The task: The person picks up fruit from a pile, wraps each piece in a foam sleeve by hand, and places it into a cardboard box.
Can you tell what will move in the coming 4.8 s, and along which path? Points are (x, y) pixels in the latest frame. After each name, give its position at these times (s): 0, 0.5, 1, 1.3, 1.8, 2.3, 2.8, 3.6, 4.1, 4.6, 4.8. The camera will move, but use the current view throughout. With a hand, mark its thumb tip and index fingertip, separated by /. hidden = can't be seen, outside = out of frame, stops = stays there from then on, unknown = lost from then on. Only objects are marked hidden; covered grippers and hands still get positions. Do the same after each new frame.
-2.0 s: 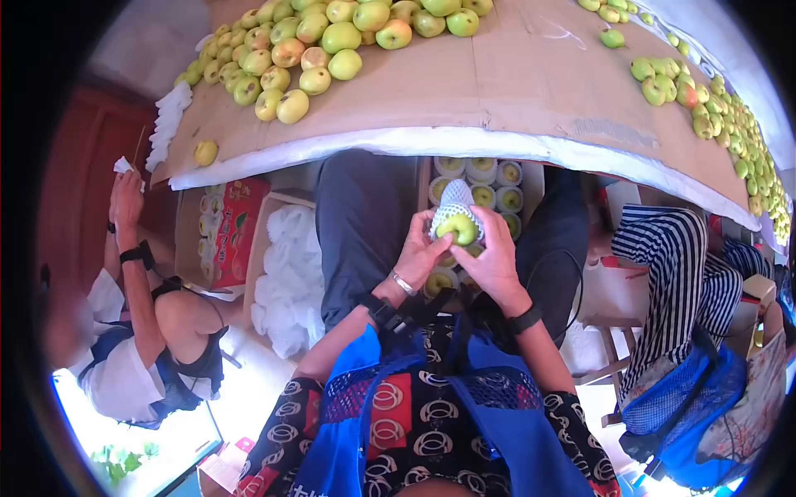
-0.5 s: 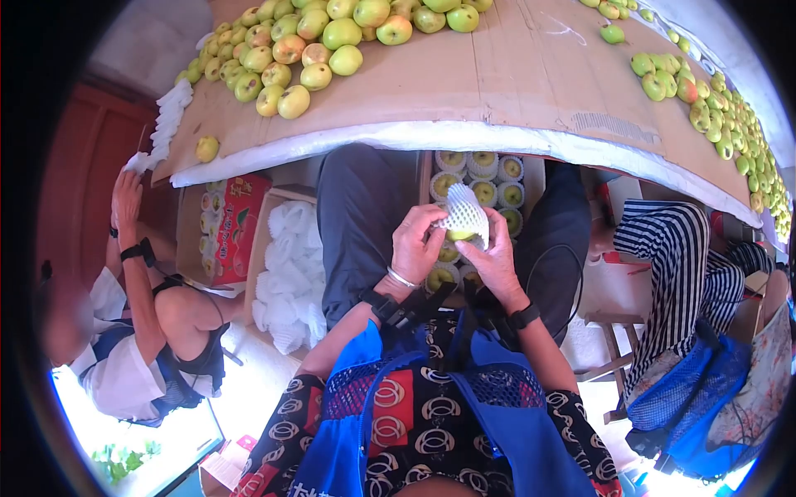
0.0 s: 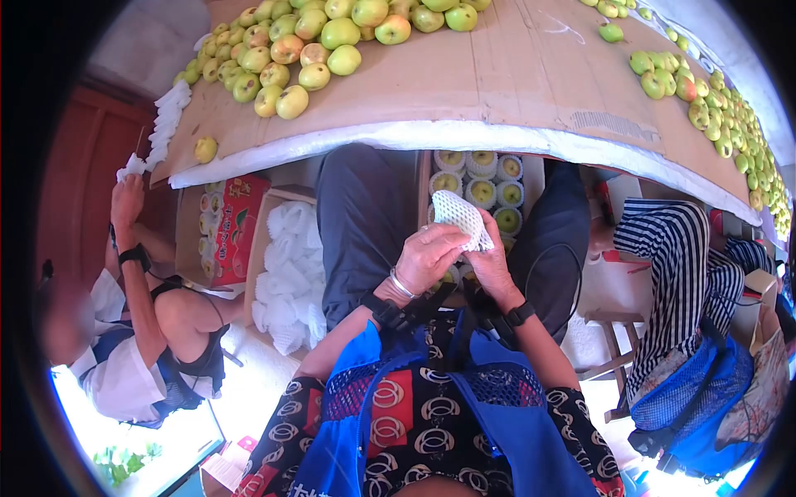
green apple: (468, 232) (474, 238) (447, 234) (442, 237) (439, 239) (442, 232) (448, 235) (449, 236) (438, 229) (439, 230) (441, 237)
white foam net sleeve: (461, 220) (467, 229) (451, 237) (447, 235) (446, 238) (446, 231) (454, 236) (455, 237) (440, 229) (442, 231) (442, 237)
left hand: (459, 248)/(466, 239) (459, 256)/(462, 240) (424, 201)/(448, 201) (422, 210)/(441, 207) (416, 207)/(440, 202) (415, 209)/(437, 206) (427, 210)/(447, 204) (427, 209)/(448, 206) (412, 204)/(443, 196) (412, 209)/(444, 202) (420, 207)/(453, 204)
right hand: (457, 246)/(473, 209) (465, 244)/(472, 211) (461, 244)/(462, 218) (455, 243)/(462, 222) (457, 240)/(452, 228) (472, 232)/(485, 219) (454, 251)/(476, 211) (450, 246)/(468, 212) (490, 223)/(494, 202) (434, 259)/(451, 205) (442, 265)/(453, 207)

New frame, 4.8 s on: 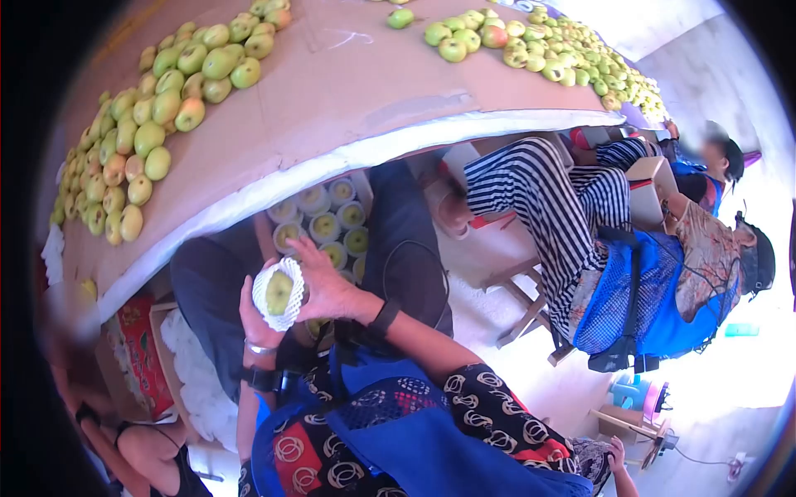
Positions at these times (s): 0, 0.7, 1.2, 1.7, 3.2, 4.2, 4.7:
left hand: (250, 276)/(276, 259) (254, 279)/(273, 264) (247, 273)/(277, 264) (252, 270)/(271, 261) (248, 282)/(270, 254) (266, 276)/(289, 271) (257, 274)/(279, 265)
right hand: (293, 317)/(278, 262) (286, 320)/(281, 264) (286, 317)/(280, 265) (291, 291)/(286, 280) (300, 267)/(295, 266) (306, 303)/(301, 281) (306, 291)/(309, 282)

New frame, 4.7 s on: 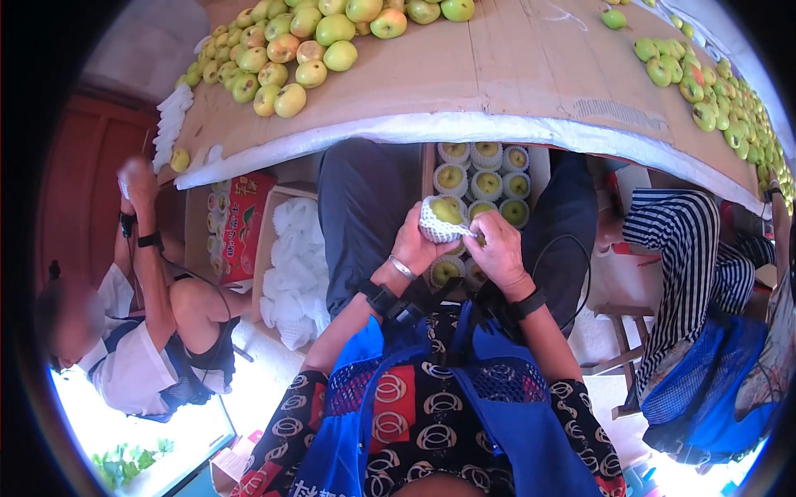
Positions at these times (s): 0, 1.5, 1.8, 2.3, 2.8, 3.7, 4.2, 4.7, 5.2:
green apple: (443, 217) (445, 232) (444, 234) (429, 223) (439, 220) (451, 222) (449, 210) (526, 157) hidden
white foam net sleeve: (443, 224) (444, 232) (441, 230) (427, 220) (440, 218) (451, 221) (448, 209) (525, 160) hidden
left hand: (419, 201)/(444, 202) (440, 212)/(451, 204) (446, 217)/(450, 207) (420, 214)/(428, 203) (431, 213)/(431, 195) (447, 220)/(446, 201) (443, 215)/(428, 195) (448, 216)/(436, 204) (454, 221)/(447, 205)
right hand: (465, 239)/(475, 233) (440, 255)/(453, 202) (434, 252)/(446, 199) (424, 240)/(436, 183) (444, 222)/(438, 208) (457, 215)/(457, 200) (457, 214)/(452, 209) (532, 156)/(526, 164) (517, 152)/(518, 161)

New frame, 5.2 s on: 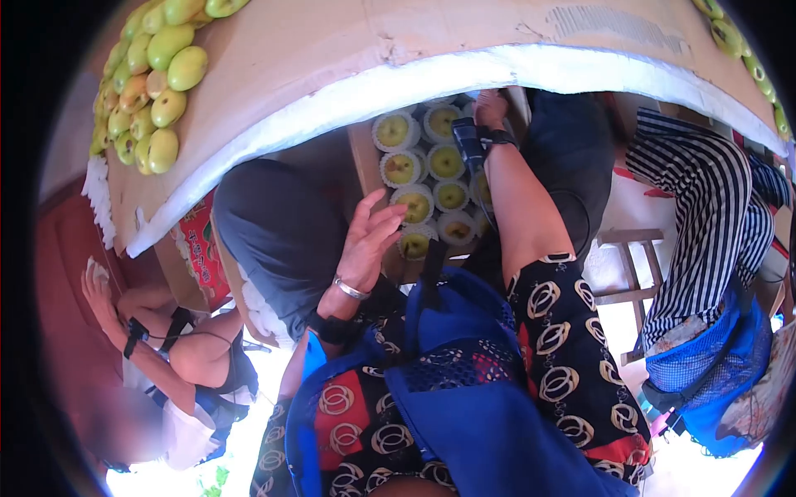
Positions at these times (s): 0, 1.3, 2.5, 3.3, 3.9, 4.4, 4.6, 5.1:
left hand: (395, 219)/(385, 190) (395, 223)/(395, 203) (358, 225)/(364, 205) (312, 241)/(337, 221) (300, 270)/(295, 259) (305, 265)/(298, 256) (298, 265)/(290, 258) (273, 287)/(261, 284)
right hand: (475, 76)/(479, 84) (487, 87)/(485, 90) (392, 282)/(394, 273) (412, 295)/(424, 287) (404, 290)/(403, 278) (401, 285)/(395, 272) (402, 281)/(396, 265) (402, 286)/(395, 275)

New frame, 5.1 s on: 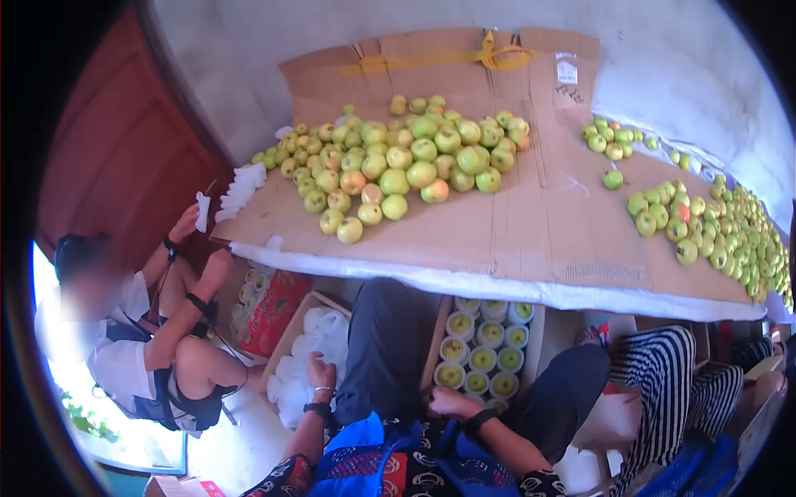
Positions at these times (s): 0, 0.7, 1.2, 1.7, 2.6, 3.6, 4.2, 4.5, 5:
white foam net sleeve: hidden (366, 351) (426, 369) (439, 366) (437, 365) (444, 364) (437, 354) (443, 347) (453, 349)
left hand: (329, 366)/(322, 358) (358, 324)/(359, 314) (427, 346)/(426, 338) (435, 362)/(437, 347) (433, 366)/(435, 348) (447, 357)/(455, 346) (436, 344)/(443, 335) (423, 324)/(444, 329) (439, 344)/(442, 331)
right hand: (433, 406)/(428, 400) (431, 360)/(424, 350) (446, 354)/(436, 354) (446, 352)/(441, 345) (438, 370)/(444, 361) (452, 358)/(460, 352) (447, 354)/(452, 356) (454, 350)/(457, 352) (477, 339)/(476, 335)

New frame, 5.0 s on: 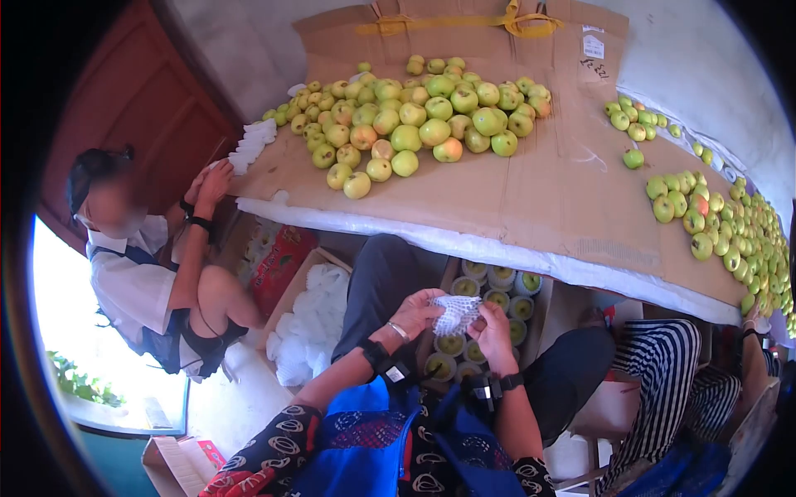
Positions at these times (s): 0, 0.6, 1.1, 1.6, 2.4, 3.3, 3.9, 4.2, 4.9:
left hand: (441, 308)/(445, 294) (450, 319)/(446, 301) (450, 313)/(438, 278) (451, 322)/(451, 306) (462, 347)/(462, 300) (447, 312)/(450, 296) (444, 304)/(436, 280) (443, 303)/(441, 281) (445, 305)/(441, 304)
right hand: (481, 306)/(480, 302) (471, 314)/(469, 313) (481, 302)/(476, 300) (468, 311)/(462, 317) (453, 335)/(450, 319) (475, 311)/(470, 302) (470, 317)/(468, 306) (467, 323)/(459, 310) (471, 309)/(477, 303)

